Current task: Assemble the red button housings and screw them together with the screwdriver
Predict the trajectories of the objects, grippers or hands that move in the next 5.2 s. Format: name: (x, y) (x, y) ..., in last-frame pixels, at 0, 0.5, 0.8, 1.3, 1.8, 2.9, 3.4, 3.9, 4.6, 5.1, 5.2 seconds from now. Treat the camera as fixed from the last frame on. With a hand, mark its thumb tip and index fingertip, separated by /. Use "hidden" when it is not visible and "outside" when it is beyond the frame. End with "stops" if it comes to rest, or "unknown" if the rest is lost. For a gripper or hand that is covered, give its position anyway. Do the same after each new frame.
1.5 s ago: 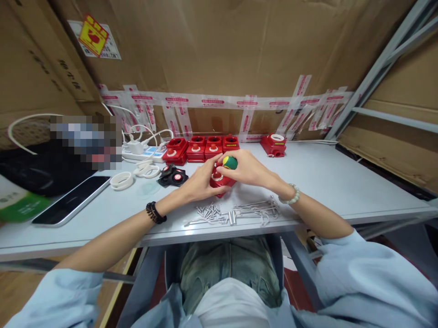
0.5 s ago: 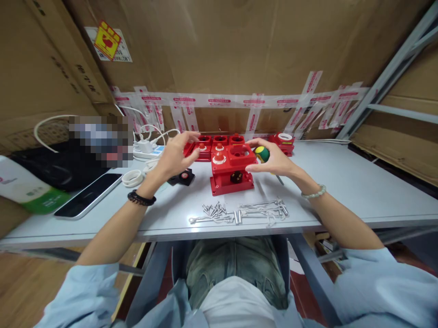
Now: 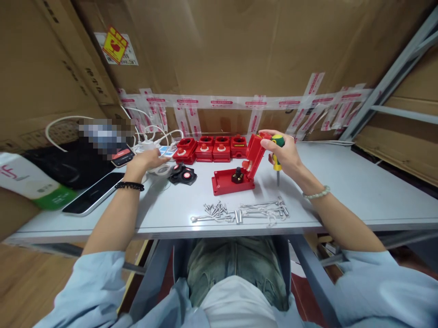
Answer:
red housing cover with button: (255, 158) (252, 160) (249, 160) (246, 157) (247, 156) (246, 156) (249, 156) stops
white plastic ring: hidden (155, 147) (204, 138) (236, 146) (237, 149) (236, 151) (239, 152) stops
left hand: (174, 158)/(158, 155) (170, 149)/(156, 148) (215, 135)/(212, 130) (242, 148)/(239, 136) (244, 154)/(241, 136) (240, 158)/(242, 138) (239, 170)/(247, 139) (242, 166)/(245, 134) (240, 172)/(248, 147) (242, 168)/(244, 135) (240, 158)/(242, 140)
right hand: (258, 140)/(259, 134) (251, 148)/(252, 140) (254, 144)/(254, 140) (250, 159)/(254, 135) (250, 162)/(256, 133) (247, 168)/(255, 134) (252, 161)/(253, 135) (259, 147)/(251, 145) (254, 153)/(250, 143) (251, 156)/(250, 143) (250, 156)/(250, 142)

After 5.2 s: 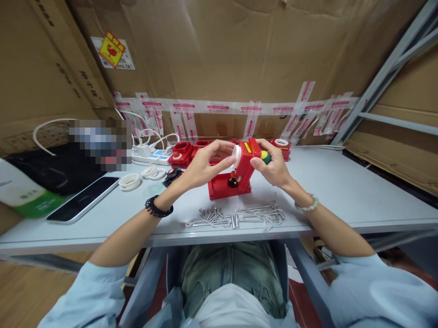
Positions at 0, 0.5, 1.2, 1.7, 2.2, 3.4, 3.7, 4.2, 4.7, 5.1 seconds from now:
green and yellow screwdriver: (266, 158) (265, 158) (263, 161) (265, 159) (263, 160) (264, 159) (271, 151) (268, 152) (275, 147) (273, 148)
red housing cover with button: (246, 162) (246, 161) (244, 161) (245, 160) (244, 161) (234, 161) (241, 150) (240, 152) (247, 145) (246, 147)
white plastic ring: (236, 157) (236, 158) (234, 158) (235, 154) (235, 156) (243, 154) (252, 143) (250, 146) (258, 138) (256, 140)
black plastic insert with pink center: (181, 179) (181, 179) (181, 179) (181, 179) (181, 179) (181, 179) (181, 179) (183, 178) (236, 173) (237, 176)
left hand: (236, 162)/(238, 144) (238, 170)/(241, 146) (237, 165)/(236, 150) (237, 165)/(236, 141) (237, 164)/(236, 150) (235, 177)/(243, 143) (210, 158)/(209, 150) (188, 178)/(185, 178) (239, 171)/(235, 170) (236, 173)/(233, 173)
right hand: (246, 160)/(246, 146) (244, 164)/(247, 145) (241, 169)/(246, 144) (245, 163)/(246, 143) (245, 165)/(245, 144) (242, 173)/(242, 145) (245, 160)/(251, 142) (243, 161)/(250, 144) (250, 152)/(258, 136) (248, 154)/(256, 139)

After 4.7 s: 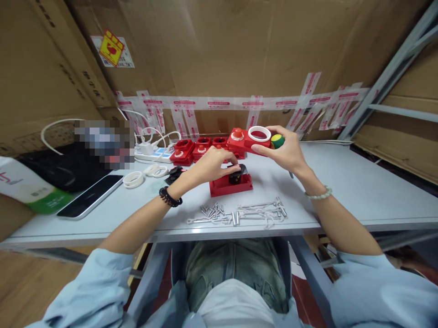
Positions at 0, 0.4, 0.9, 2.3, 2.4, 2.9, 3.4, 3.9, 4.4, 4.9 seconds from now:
clear lens disc: hidden hidden hidden (153, 187) (154, 186) (234, 166) (236, 168) stops
left hand: (240, 167)/(237, 166) (238, 170)/(235, 170) (238, 170)/(236, 166) (161, 194)/(157, 187) (160, 192)/(158, 186) (236, 170)/(240, 164) (239, 172)/(241, 166) stops

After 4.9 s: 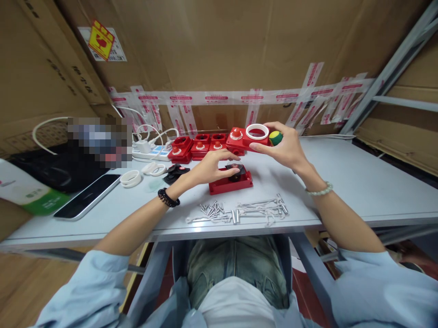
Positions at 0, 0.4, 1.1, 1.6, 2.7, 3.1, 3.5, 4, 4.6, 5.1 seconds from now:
green and yellow screwdriver: (275, 138) (259, 152) (252, 164) (252, 164) (252, 165) (252, 165) (254, 167) (279, 147) (245, 173) (243, 175)
red housing cover with button: (246, 138) (230, 153) (229, 167) (229, 170) (228, 171) (229, 172) (230, 173) (231, 174) (227, 174) (227, 174)
white plastic ring: (257, 131) (240, 148) (235, 160) (235, 163) (234, 164) (235, 165) (235, 165) (235, 165) (231, 166) (231, 166)
left hand: (238, 169)/(241, 162) (230, 163)/(228, 138) (232, 179)/(232, 158) (233, 182)/(232, 161) (236, 188)/(229, 168) (235, 188)/(229, 168) (239, 187)/(229, 169) (236, 188)/(230, 165) (230, 188)/(227, 167) (230, 188)/(226, 169)
right hand: (249, 146)/(259, 130) (236, 164)/(239, 143) (238, 169)/(232, 168) (242, 170)/(233, 169) (241, 178)/(233, 171) (241, 179)/(237, 170) (241, 178)/(235, 170) (263, 138)/(263, 134) (229, 158)/(240, 170) (230, 162)/(238, 171)

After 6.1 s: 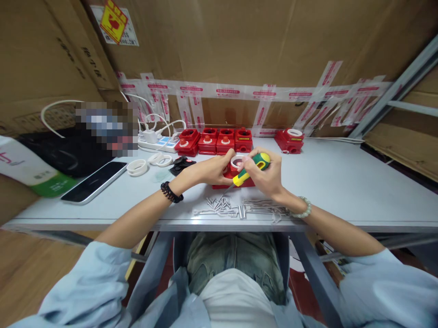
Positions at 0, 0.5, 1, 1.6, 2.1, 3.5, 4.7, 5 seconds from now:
green and yellow screwdriver: (249, 170) (266, 159) (295, 135) (285, 139) (281, 140) (255, 129) stops
small silver screw: (225, 195) (229, 185) (252, 152) (251, 157) (250, 158) hidden hidden hidden
right hand: (242, 157)/(247, 165) (267, 138)/(268, 152) (310, 112)/(309, 129) (290, 118)/(290, 132) (283, 120)/(284, 133) (250, 132)/(248, 103) (247, 130)/(251, 101) (245, 129)/(252, 106)

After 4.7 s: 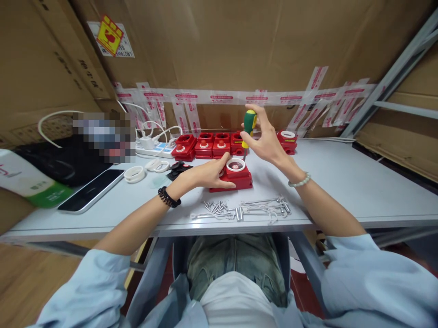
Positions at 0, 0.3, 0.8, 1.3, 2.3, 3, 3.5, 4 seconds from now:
green and yellow screwdriver: (248, 132) (250, 133) (249, 133) (248, 134) (249, 133) (249, 133) (255, 132) (225, 166)
left hand: (237, 187)/(231, 164) (236, 187)/(231, 164) (236, 187)/(230, 165) (237, 187)/(231, 165) (238, 185)/(231, 164) (237, 186)/(231, 164) (237, 186)/(231, 164) (235, 183)/(231, 175)
right hand: (240, 133)/(242, 107) (238, 133)/(244, 111) (237, 134)/(244, 113) (239, 131)/(242, 113) (240, 133)/(240, 110) (241, 135)/(244, 114) (242, 129)/(253, 111) (213, 169)/(224, 148)

